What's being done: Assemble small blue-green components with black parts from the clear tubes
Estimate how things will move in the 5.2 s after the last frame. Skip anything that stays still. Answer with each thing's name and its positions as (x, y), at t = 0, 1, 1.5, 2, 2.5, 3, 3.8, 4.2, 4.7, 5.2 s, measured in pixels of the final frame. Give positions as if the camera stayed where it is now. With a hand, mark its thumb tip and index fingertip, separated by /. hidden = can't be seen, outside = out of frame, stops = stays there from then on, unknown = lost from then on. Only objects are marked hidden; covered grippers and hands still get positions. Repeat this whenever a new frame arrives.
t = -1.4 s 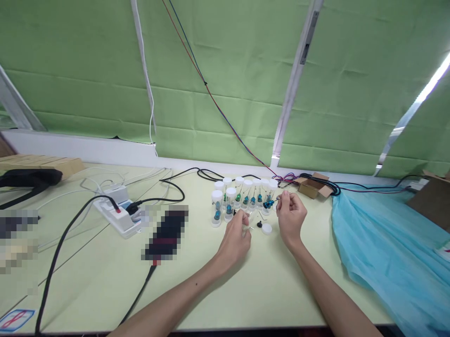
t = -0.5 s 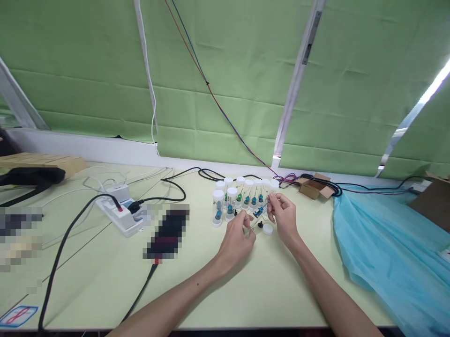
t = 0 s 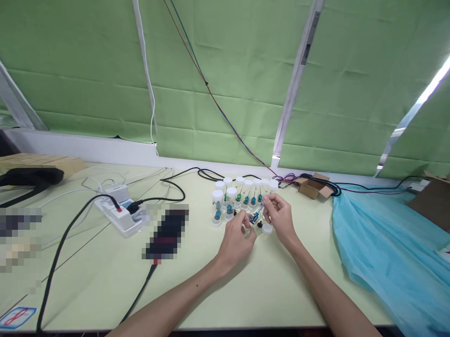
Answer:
blue-green flower component with stem: (255, 217) (253, 217) (251, 216) (251, 217) (250, 218) (249, 220) (245, 224) (244, 225) (244, 226) (239, 222)
clear plastic tube: (251, 223) (250, 222) (249, 222) (249, 222) (248, 222) (248, 221) (248, 219) (248, 220) (248, 221) (245, 215)
left hand: (251, 230)/(247, 230) (250, 229)/(246, 229) (250, 227)/(246, 228) (249, 228)/(244, 228) (249, 229)/(244, 228) (249, 228)/(243, 228) (248, 228)/(242, 228) (247, 227)/(241, 227) (247, 229)/(240, 228) (245, 221)/(235, 223)
right hand: (263, 196)/(267, 203) (262, 198)/(264, 205) (270, 194)/(269, 202) (268, 195)/(270, 204) (265, 197)/(268, 205) (264, 199)/(268, 206) (260, 206)/(255, 210) (260, 206)/(254, 210) (258, 210)/(255, 211) (261, 202)/(256, 204)

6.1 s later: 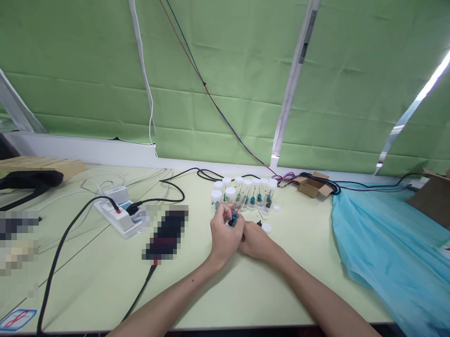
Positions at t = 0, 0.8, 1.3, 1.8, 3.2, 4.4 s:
clear plastic tube: (238, 211) (237, 209) (238, 211) (241, 214) (245, 216) (237, 208)
left hand: (239, 217)/(230, 220) (241, 216)/(229, 215) (242, 217)/(231, 216) (244, 220)/(235, 217) (245, 225)/(239, 220) (239, 216)/(231, 217)
right hand: (238, 241)/(241, 239) (245, 225)/(243, 225) (253, 228)/(250, 230) unknown

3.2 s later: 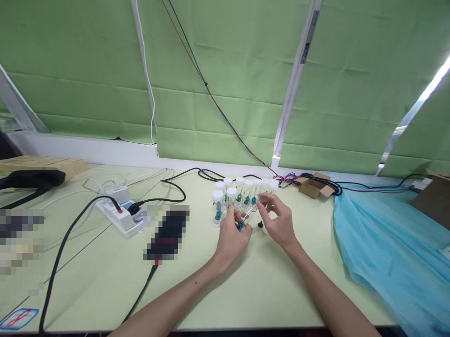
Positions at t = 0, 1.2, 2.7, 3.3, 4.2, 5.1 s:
blue-green flower component with stem: (241, 226) (234, 217) (240, 225) (244, 230) stops
clear plastic tube: (247, 216) (239, 208) (247, 216) (250, 221) stops
left hand: (247, 226)/(241, 220) (241, 216)/(233, 217) (247, 224)/(243, 221) (249, 231)/(246, 226) stops
right hand: (260, 204)/(259, 197) (237, 240)/(231, 232) (264, 200)/(253, 201) (262, 201)/(252, 208) (250, 209)/(250, 213) (251, 208)/(250, 212)

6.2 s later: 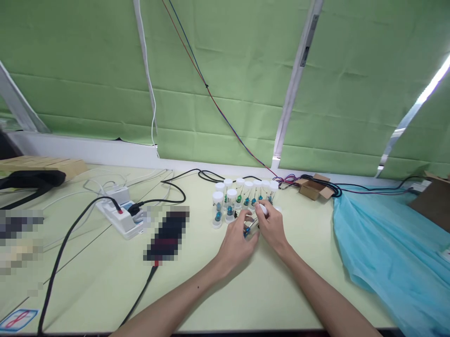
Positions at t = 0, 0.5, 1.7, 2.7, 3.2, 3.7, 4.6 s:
blue-green flower component with stem: (247, 231) (251, 227) (253, 228) (255, 230) (257, 229) (287, 205) (290, 209)
clear plastic tube: (253, 223) (256, 219) (256, 220) (258, 221) (260, 219) (290, 202) (292, 205)
white tube cap: (263, 209) (266, 201) (264, 203) (266, 205) (268, 204) (303, 190) (297, 192)
left hand: (257, 232)/(254, 216) (259, 229)/(256, 219) (261, 230)/(256, 230) (262, 232)/(259, 227) (264, 231)/(259, 220) (259, 229)/(256, 218) (258, 239)/(261, 241)
right hand: (258, 205)/(255, 208) (259, 203)/(260, 199) (254, 206)/(258, 199) (257, 205)/(259, 200) (260, 204)/(261, 199) (291, 190)/(303, 185) (286, 193)/(298, 188)

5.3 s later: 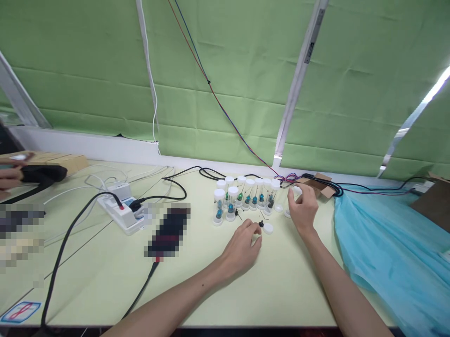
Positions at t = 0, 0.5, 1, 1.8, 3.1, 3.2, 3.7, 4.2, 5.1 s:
black flower component with stem: (237, 213) (237, 213) (237, 213) (237, 213) (238, 215) (240, 217) (242, 223) (239, 223) (242, 220)
left hand: (259, 237)/(263, 239) (259, 238)/(263, 241) (259, 238)/(262, 242) (261, 242)/(263, 248) (263, 252)/(262, 262) (263, 251)/(262, 262) (263, 253)/(263, 262) (255, 247)/(255, 252) (245, 224)/(246, 219)
right hand: (293, 190)/(295, 183) (286, 192)/(282, 186) (283, 193)/(279, 190) (283, 193)/(282, 187) (246, 220)/(234, 214) (247, 220)/(236, 216) (250, 226)/(242, 222) (251, 231)/(239, 223) (248, 211)/(245, 208)

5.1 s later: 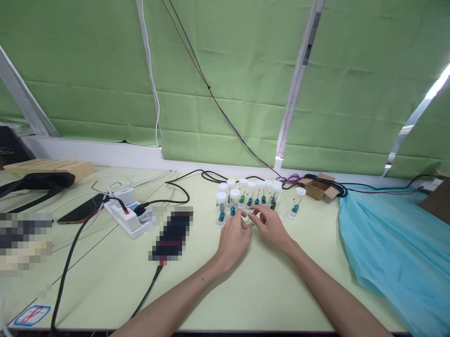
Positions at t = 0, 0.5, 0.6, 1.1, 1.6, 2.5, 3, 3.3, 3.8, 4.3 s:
left hand: (248, 226)/(248, 221) (248, 221)/(251, 221) (249, 221)/(251, 220) (247, 216)/(248, 215) (248, 218)/(249, 216) (252, 222)/(252, 221) stops
right hand: (250, 214)/(248, 210) (250, 215)/(245, 220) (252, 213)/(246, 220) (255, 218)/(250, 218) (256, 223)/(252, 224) (256, 220)/(255, 224) (256, 214)/(252, 213) (256, 210)/(252, 207) (253, 211)/(252, 211) (252, 212)/(252, 212)

